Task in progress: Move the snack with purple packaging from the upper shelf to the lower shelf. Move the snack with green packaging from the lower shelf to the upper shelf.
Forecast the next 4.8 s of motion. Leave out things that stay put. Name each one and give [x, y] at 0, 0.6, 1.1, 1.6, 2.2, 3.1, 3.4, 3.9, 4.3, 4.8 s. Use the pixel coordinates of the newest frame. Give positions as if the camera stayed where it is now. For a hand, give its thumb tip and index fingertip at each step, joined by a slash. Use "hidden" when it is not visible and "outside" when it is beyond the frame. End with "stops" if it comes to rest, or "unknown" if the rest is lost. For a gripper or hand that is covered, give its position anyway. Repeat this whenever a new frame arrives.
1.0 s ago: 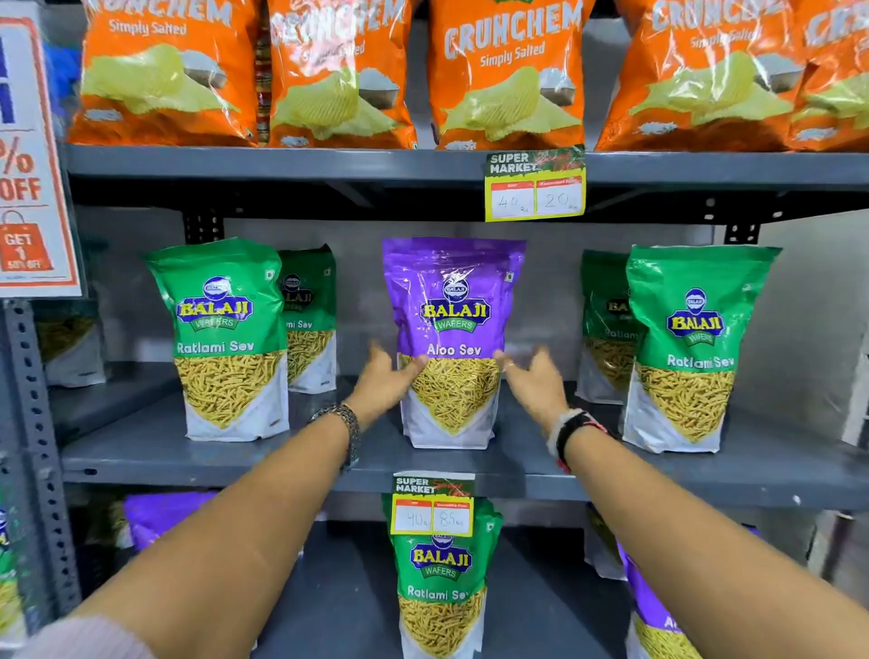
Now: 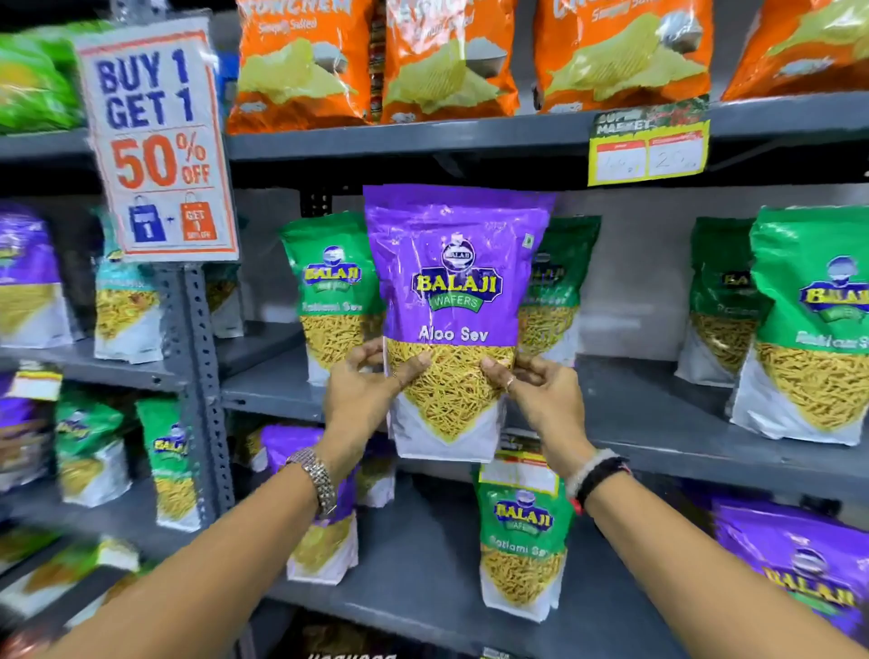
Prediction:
purple Aloo Sev snack bag: [454, 326] [390, 504] [413, 513] [419, 515] [425, 520] stops
green Ratlami Sev snack bag: [524, 537] [524, 537] [524, 537] [524, 537] [524, 537] [644, 613] [720, 573] [680, 331] [627, 319] [594, 315]
left hand: [427, 361]/[402, 348] [372, 545]/[344, 522] [395, 551]/[374, 525] [402, 550]/[383, 528] [483, 568]/[482, 568] outside/[601, 647] [684, 638]/[659, 609] [648, 386]/[607, 376] [606, 352]/[566, 347] [580, 381]/[546, 360]
right hand: [483, 360]/[489, 363] [419, 551]/[431, 528] [433, 559]/[443, 539] [443, 562]/[459, 543] [543, 577]/[567, 569] outside outside/[785, 620] [714, 395]/[733, 395] [646, 363]/[659, 358] [616, 379]/[630, 357]

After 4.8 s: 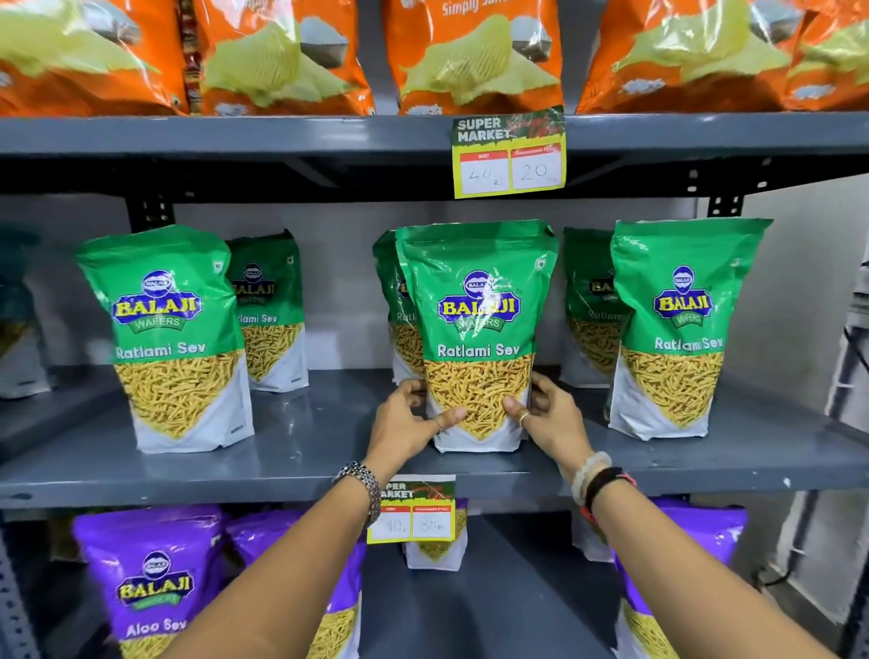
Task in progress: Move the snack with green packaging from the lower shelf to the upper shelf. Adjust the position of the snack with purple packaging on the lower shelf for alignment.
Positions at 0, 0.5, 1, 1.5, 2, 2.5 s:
purple Aloo Sev snack bag: [319, 591] [319, 591] [319, 591] [319, 591] [326, 589] [423, 586]
green Ratlami Sev snack bag: [477, 337] [430, 336] [429, 359] stops
left hand: [467, 412]/[432, 389] [417, 408]/[386, 388] [341, 474]/[343, 466] [282, 622]/[271, 613] [296, 656]/[282, 625] [402, 634]/[381, 612]
right hand: [504, 404]/[515, 376] [455, 400]/[467, 378] [477, 468]/[474, 471] [392, 609]/[399, 600] [373, 618]/[374, 610] [465, 611]/[465, 606]

